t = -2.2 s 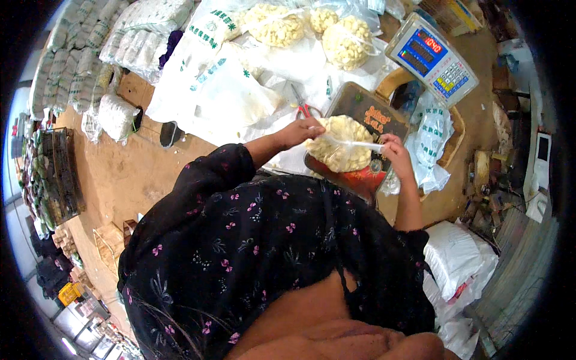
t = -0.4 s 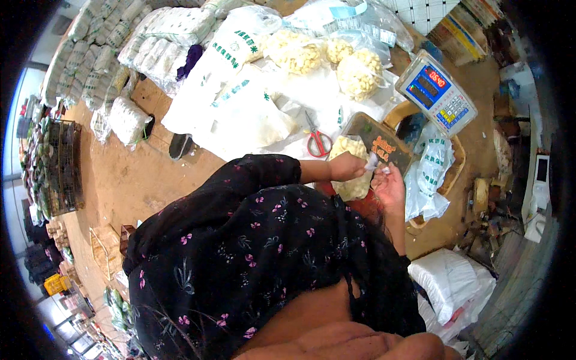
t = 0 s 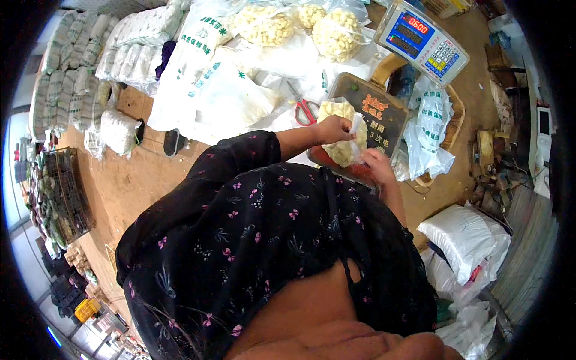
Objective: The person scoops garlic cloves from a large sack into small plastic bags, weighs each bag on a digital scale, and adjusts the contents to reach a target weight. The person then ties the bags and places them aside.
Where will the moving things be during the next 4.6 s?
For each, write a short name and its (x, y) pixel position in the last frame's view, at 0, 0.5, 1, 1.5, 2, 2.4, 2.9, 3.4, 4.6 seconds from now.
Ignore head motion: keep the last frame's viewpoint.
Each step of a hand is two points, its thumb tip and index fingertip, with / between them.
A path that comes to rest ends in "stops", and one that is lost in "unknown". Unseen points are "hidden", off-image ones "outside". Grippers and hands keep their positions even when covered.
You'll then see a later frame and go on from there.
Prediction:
knotted clear bag of garlic cloves: (342, 133) (343, 135) (344, 131) (339, 131) (337, 130) (334, 57) (337, 36) stops
white garlic pouch with green print: (232, 92) (232, 92) (232, 92) (232, 92) (235, 94) (246, 112) (234, 106) (223, 103) (223, 103)
left hand: (353, 138)/(347, 139) (353, 131)/(364, 128) (339, 140)/(344, 135) (302, 127)/(302, 114) (214, 85)/(202, 70) (235, 120)/(238, 100) (227, 120)/(229, 107) (211, 106)/(214, 103) (181, 119)/(182, 113)
right hand: (363, 153)/(359, 153) (356, 125)/(353, 122) (368, 130)/(369, 130) (356, 140)/(358, 120) (340, 123)/(343, 112) (339, 45)/(346, 35) (327, 31)/(336, 18) (146, 99)/(137, 99) (188, 74)/(180, 67)

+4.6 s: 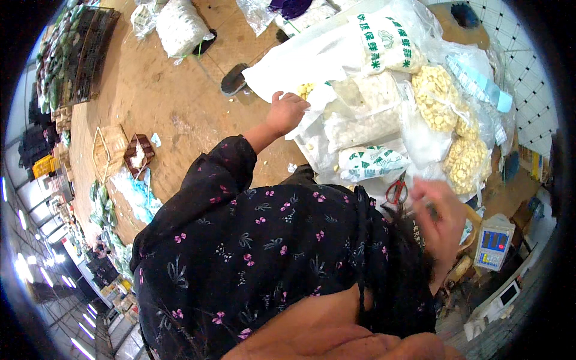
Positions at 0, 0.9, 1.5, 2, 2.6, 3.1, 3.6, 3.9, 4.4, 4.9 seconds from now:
white garlic pouch with green print: (373, 162) (370, 165) (374, 174) (377, 174) (382, 189) (439, 247) (444, 254) (444, 254) (446, 251) (440, 240)
white garlic pouch with green print: (306, 95) (332, 95) (326, 96) (345, 86) (345, 97) (437, 210) (415, 254) (416, 254) (417, 250) (421, 238)
left hand: (301, 113)/(307, 106) (313, 104)/(318, 98) (308, 109)/(310, 101) (328, 104)/(332, 79) (329, 94)/(335, 86) (418, 218)/(426, 208) (406, 254)/(407, 241) (398, 228)/(392, 210) (410, 262)/(419, 237) (407, 252)/(411, 242)
right hand: (417, 205)/(419, 182) (385, 175)/(399, 158) (406, 187)/(407, 178) (399, 195)/(416, 176) (408, 215)/(410, 207) (430, 276)/(432, 272) (410, 292)/(420, 288) (397, 289)/(408, 285) (416, 274)/(431, 269) (411, 259)/(414, 257)

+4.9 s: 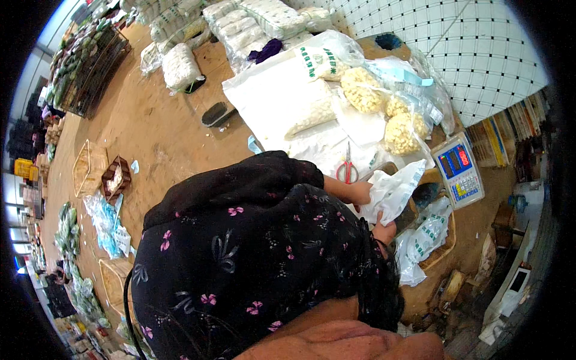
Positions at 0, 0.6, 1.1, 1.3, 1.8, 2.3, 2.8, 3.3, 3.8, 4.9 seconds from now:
white garlic pouch with green print: (400, 184) (341, 136) (329, 144) (324, 131) stops
white garlic pouch with green print: (382, 195) (300, 88) (290, 78) (282, 81) (276, 80) stops
thin clear plastic bag: hidden hidden hidden hidden hidden (355, 111) (361, 128) (352, 114) (337, 111) (370, 155)
left hand: (371, 204)/(372, 198) (277, 93)/(281, 92) (273, 74)/(277, 61) (271, 73)/(274, 61) (248, 114)/(252, 111) (260, 113)/(263, 112) (278, 132)/(281, 129) (293, 141)/(296, 140) (329, 126)/(330, 127) (342, 122)/(333, 92)
right hand: (378, 210)/(382, 214) (338, 156)/(349, 164) (325, 178)/(332, 168) (365, 139)/(371, 132) (348, 69)/(362, 60) (357, 91)/(359, 93) (353, 132)/(361, 132) (357, 117)/(361, 120) (326, 132)/(334, 129) (374, 166)/(376, 170)

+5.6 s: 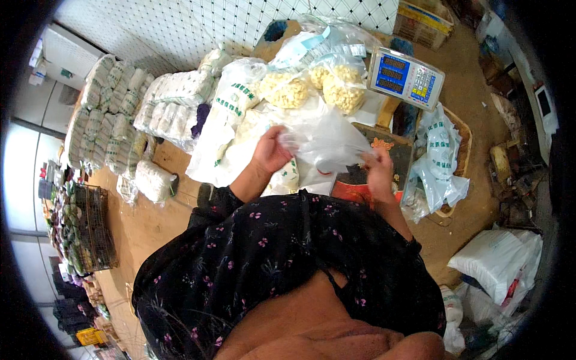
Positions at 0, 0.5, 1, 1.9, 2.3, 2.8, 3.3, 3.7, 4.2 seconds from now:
thin clear plastic bag: (326, 140) (347, 153) (382, 117) (365, 175) (364, 171) (376, 179) (372, 169) (357, 171) (361, 170)
left hand: (281, 126)/(285, 130) (353, 133)/(352, 137) (349, 102)/(352, 96) (364, 157)/(359, 128) (353, 194)/(354, 189) (349, 184)/(362, 162) (357, 178)/(367, 169) (353, 194)/(366, 183) (303, 184)/(298, 183)
right hand: (365, 153)/(371, 159) (358, 154)/(370, 129) (422, 143)/(428, 126) (394, 178)/(409, 161) (361, 186)/(363, 178) (365, 188)/(367, 179) (378, 175)/(386, 166) (369, 158)/(374, 145) (385, 155)/(388, 147)

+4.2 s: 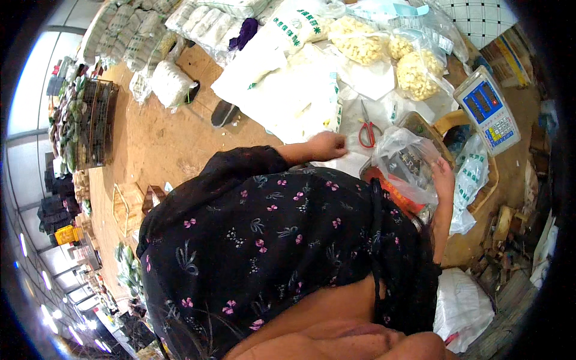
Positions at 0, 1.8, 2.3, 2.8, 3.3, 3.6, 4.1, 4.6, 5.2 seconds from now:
white garlic pouch with green print: (321, 110) (455, 233) (448, 227) (432, 218) (424, 198) (428, 182) (424, 174) (430, 181) (442, 188)
thin clear plastic bag: (405, 165) (401, 169) (401, 168) (400, 166) (395, 172) (395, 172) (394, 170) (394, 172) (399, 174)
left hand: (347, 153)/(340, 148) (368, 186)/(368, 170) (393, 165)/(388, 161) (408, 146)/(410, 147) (405, 137)/(403, 143) (402, 131)/(402, 136) (396, 124)/(397, 130) (394, 122)/(392, 131) (384, 149)/(397, 140)
right hand: (432, 164)/(437, 157) (424, 248)/(432, 239) (422, 245)/(428, 234) (419, 244)/(430, 248) (425, 228)/(451, 234) (429, 215)/(456, 211) (432, 203)/(458, 193) (438, 207)/(465, 199) (452, 224)/(473, 227)

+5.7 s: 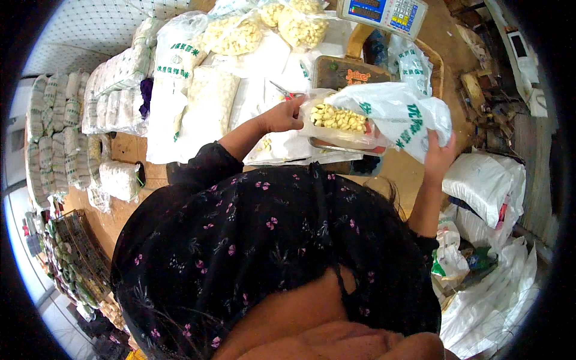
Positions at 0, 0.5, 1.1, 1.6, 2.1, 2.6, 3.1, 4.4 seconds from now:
white garlic pouch with green print: (399, 113) (397, 109) (417, 75) stops
thin clear plastic bag: (339, 120) (328, 113) (350, 118) (366, 108) (365, 108) (363, 102) (361, 104) (351, 108)
left hand: (298, 124)/(310, 99) (301, 116)/(303, 93) (323, 118)/(329, 88) (335, 103)/(343, 72) (330, 108)/(335, 79) (319, 94)/(324, 65) (317, 100)/(324, 70) (314, 112)/(327, 81)
right hand: (433, 129)/(443, 122) (437, 125)/(436, 120) (381, 107)/(399, 89) (401, 116)/(404, 102) (363, 110)/(358, 103) (333, 111)/(334, 108) (331, 88)/(331, 87) (342, 126)/(344, 125)

